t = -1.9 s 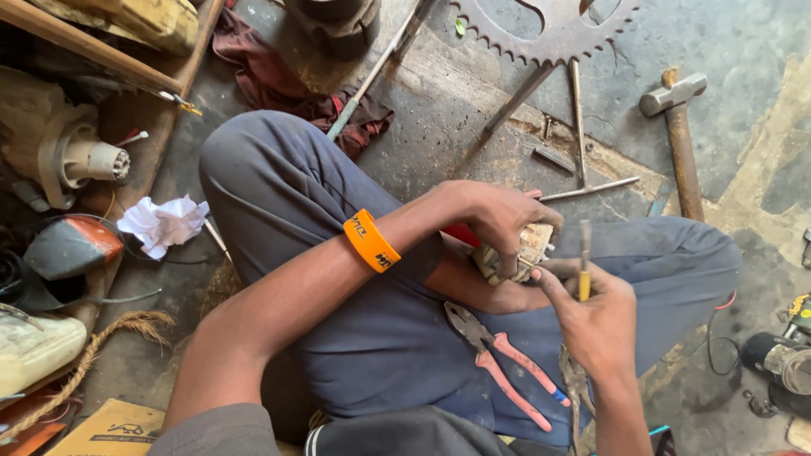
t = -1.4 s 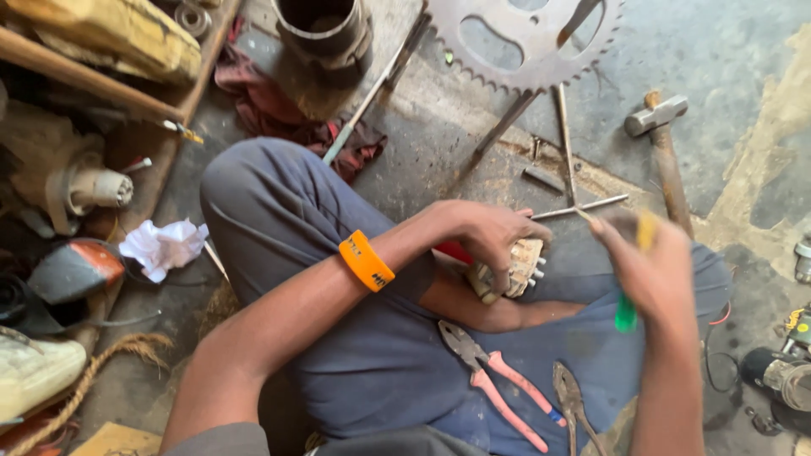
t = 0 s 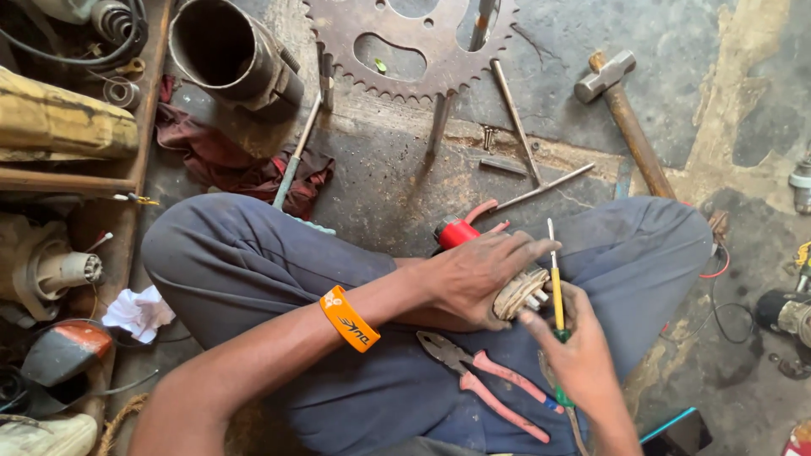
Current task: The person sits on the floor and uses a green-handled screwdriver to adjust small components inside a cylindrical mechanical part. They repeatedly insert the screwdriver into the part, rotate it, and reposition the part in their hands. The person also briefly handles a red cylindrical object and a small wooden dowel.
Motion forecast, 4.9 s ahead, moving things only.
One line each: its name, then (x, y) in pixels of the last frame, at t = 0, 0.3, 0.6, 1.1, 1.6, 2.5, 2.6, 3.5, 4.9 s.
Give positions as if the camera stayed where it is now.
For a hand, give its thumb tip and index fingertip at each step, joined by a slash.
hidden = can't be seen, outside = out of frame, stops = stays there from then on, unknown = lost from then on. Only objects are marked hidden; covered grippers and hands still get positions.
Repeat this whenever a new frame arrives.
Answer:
green-handled screwdriver with yellow shaft: (559, 313) (625, 322) (617, 361) (616, 356) (629, 320) (588, 199) (569, 181) (487, 156) (474, 176)
beige cylindrical fuel pump assembly: (512, 290) (511, 277) (514, 277) (515, 284) (515, 274) (490, 236) (486, 225) (447, 204) (471, 193)
left hand: (503, 331)/(555, 243) (521, 314)/(530, 247) (524, 304)/(527, 251) (525, 309)/(526, 261) (526, 296)/(517, 253) (500, 233)/(487, 200) (494, 223)/(481, 191) (454, 204)/(429, 174) (482, 206)/(464, 182)
right hand: (526, 317)/(541, 287) (612, 364)/(599, 306) (635, 405)/(629, 361) (638, 383)/(622, 356) (678, 353)/(673, 310) (651, 154)/(691, 148) (626, 158)/(691, 128) (537, 138)/(568, 87) (492, 129)/(545, 77)

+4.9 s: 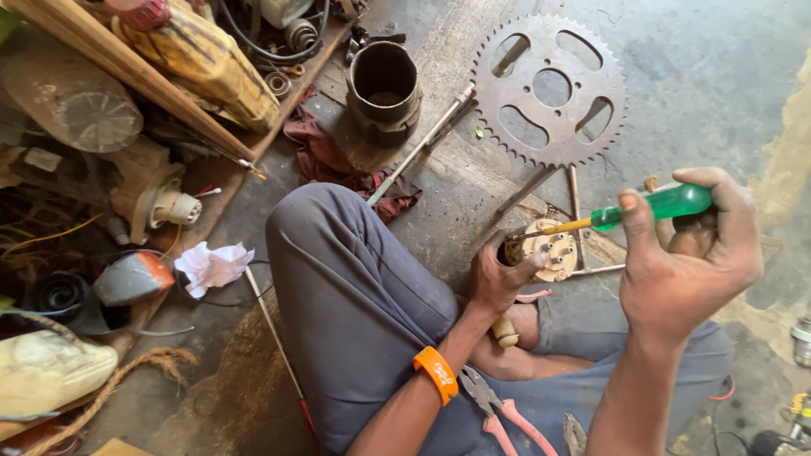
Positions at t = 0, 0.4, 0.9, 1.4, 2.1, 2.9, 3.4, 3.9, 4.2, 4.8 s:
left hand: (547, 265)/(534, 242) (550, 272)/(538, 248) (547, 267)/(529, 246) (562, 275)/(538, 240) (557, 272)/(541, 241) (552, 272)/(527, 240) (550, 270)/(521, 239) (561, 274)/(523, 237) (561, 280)/(561, 261) (557, 275)/(538, 242)
right hand: (627, 193)/(681, 170) (636, 195)/(680, 159) (640, 201)/(663, 169) (657, 197)/(679, 170) (645, 207)/(676, 170) (660, 215)/(693, 182) (663, 213)/(703, 187) (676, 211)/(705, 185) (682, 205)/(709, 186) (670, 220)/(695, 180)

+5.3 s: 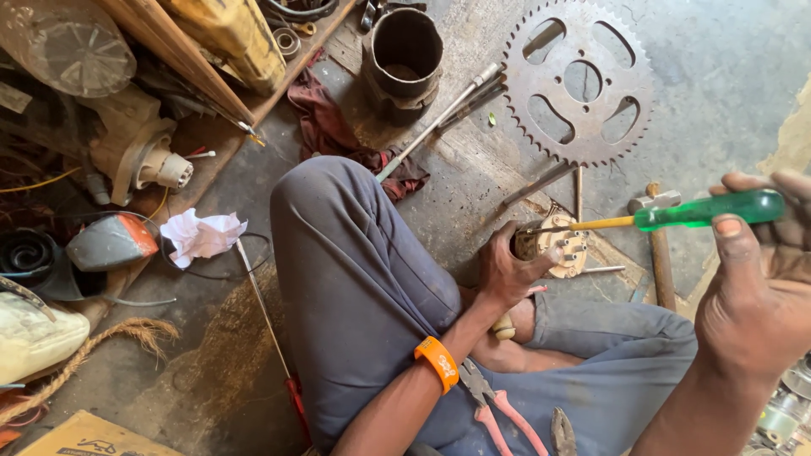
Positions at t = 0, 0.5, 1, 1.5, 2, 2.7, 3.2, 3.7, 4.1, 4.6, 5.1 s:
green-handled screwdriver with yellow shaft: (644, 219) (637, 219) (642, 226) (639, 222) (630, 221) (647, 223) (647, 230) (651, 226) (624, 234) (613, 231) (639, 224)
left hand: (556, 266)/(524, 225) (555, 265)/(541, 232) (559, 267)/(534, 230) (554, 268)/(530, 233) (550, 259)/(521, 229) (566, 260)/(531, 226) (561, 265)/(532, 237) (551, 258)/(530, 232) (550, 257)/(532, 231) (564, 264)/(538, 229) (561, 261)/(530, 223)
right hand: (723, 228)/(776, 196) (724, 225)/(768, 187) (715, 247)/(772, 197) (722, 239)/(776, 196) (706, 248)/(753, 213) (718, 218)/(779, 180) (735, 245)/(794, 211) (682, 233)/(748, 193) (602, 244)/(622, 233) (578, 242)/(602, 219) (595, 242)/(614, 213)

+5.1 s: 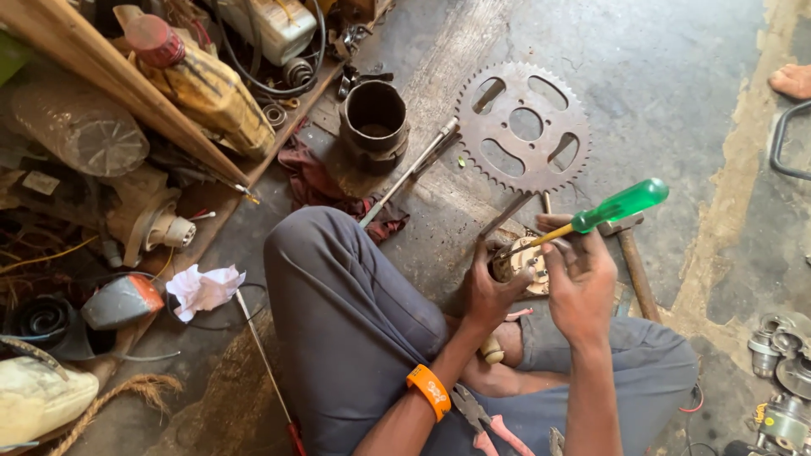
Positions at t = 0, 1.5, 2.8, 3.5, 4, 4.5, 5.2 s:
green-handled screwdriver with yellow shaft: (575, 225) (572, 228) (582, 228) (592, 254) (596, 267) (601, 262) (591, 252)
beige cylindrical fuel pump assembly: (523, 266) (523, 264) (523, 267) (545, 275) (545, 280) (546, 285) (539, 286)
left hand: (530, 273)/(501, 244) (533, 274)/(500, 247) (531, 268)/(503, 245) (512, 276)/(470, 242) (504, 287)/(467, 257) (528, 290)/(488, 258) (543, 291)/(514, 266)
right hand: (544, 247)/(553, 219) (547, 247)/(570, 214) (547, 241)/(565, 219) unknown

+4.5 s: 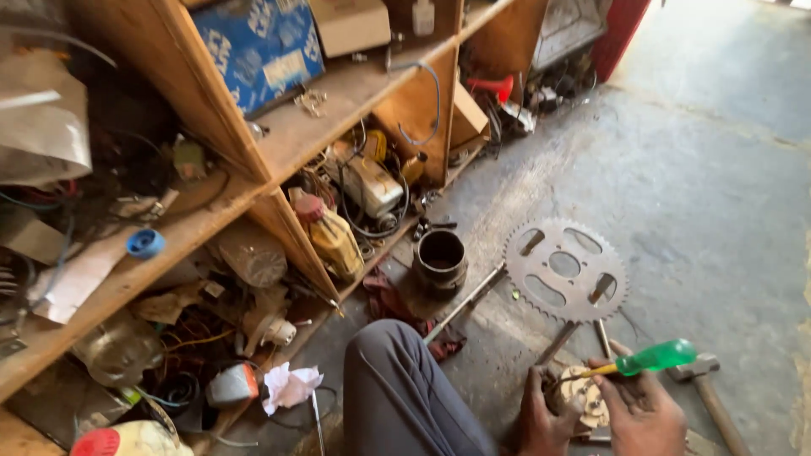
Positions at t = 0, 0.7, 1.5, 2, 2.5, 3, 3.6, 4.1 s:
green-handled screwdriver with yellow shaft: (616, 367) (598, 352) (606, 352) (615, 357) (613, 358) (627, 367) (607, 369) (606, 368)
beige cylindrical fuel pump assembly: (578, 395) (563, 387) (561, 390) (565, 393) (563, 392) (572, 398) (563, 402) (564, 399)
left hand: (559, 396)/(523, 365) (566, 391)/(542, 368) (566, 394)/(539, 367) (572, 400)/(540, 369) (571, 397)/(539, 370) (578, 408)/(531, 369) (569, 406)/(543, 384) (566, 404)/(542, 388)
right hand: (599, 384)/(614, 352) (577, 368)/(589, 342) (579, 360)/(589, 341) (586, 362)/(594, 349) (584, 364)/(595, 349) (598, 371)/(609, 356) (591, 378)/(603, 358) (591, 379)/(604, 356)

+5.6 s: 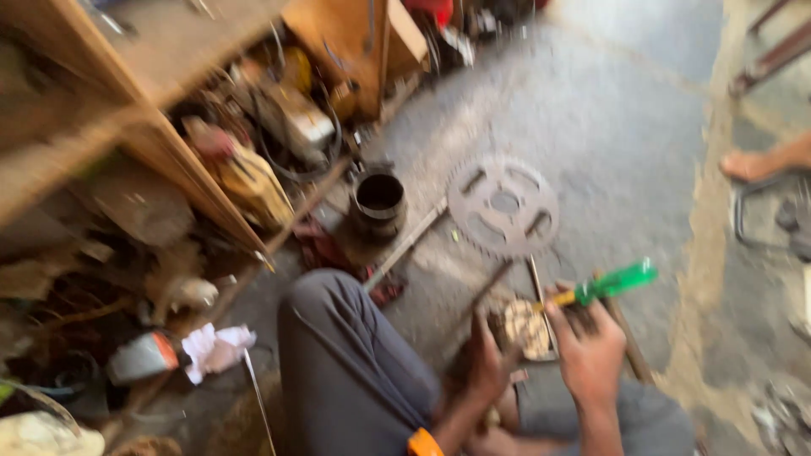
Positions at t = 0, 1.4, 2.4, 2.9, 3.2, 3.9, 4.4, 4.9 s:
green-handled screwdriver with yellow shaft: (577, 295) (577, 289) (577, 295) (580, 293) (584, 292) (589, 296) (593, 303) (583, 288)
left hand: (527, 335)/(483, 299) (523, 327)/(487, 302) (521, 328)/(494, 306) stops
right hand: (553, 310)/(561, 289) (543, 301)/(550, 285) (539, 305)/(546, 286) (546, 306)/(552, 285) (546, 301)/(552, 284) (547, 307)/(556, 283) (543, 304)/(552, 289) (538, 302)/(547, 280)

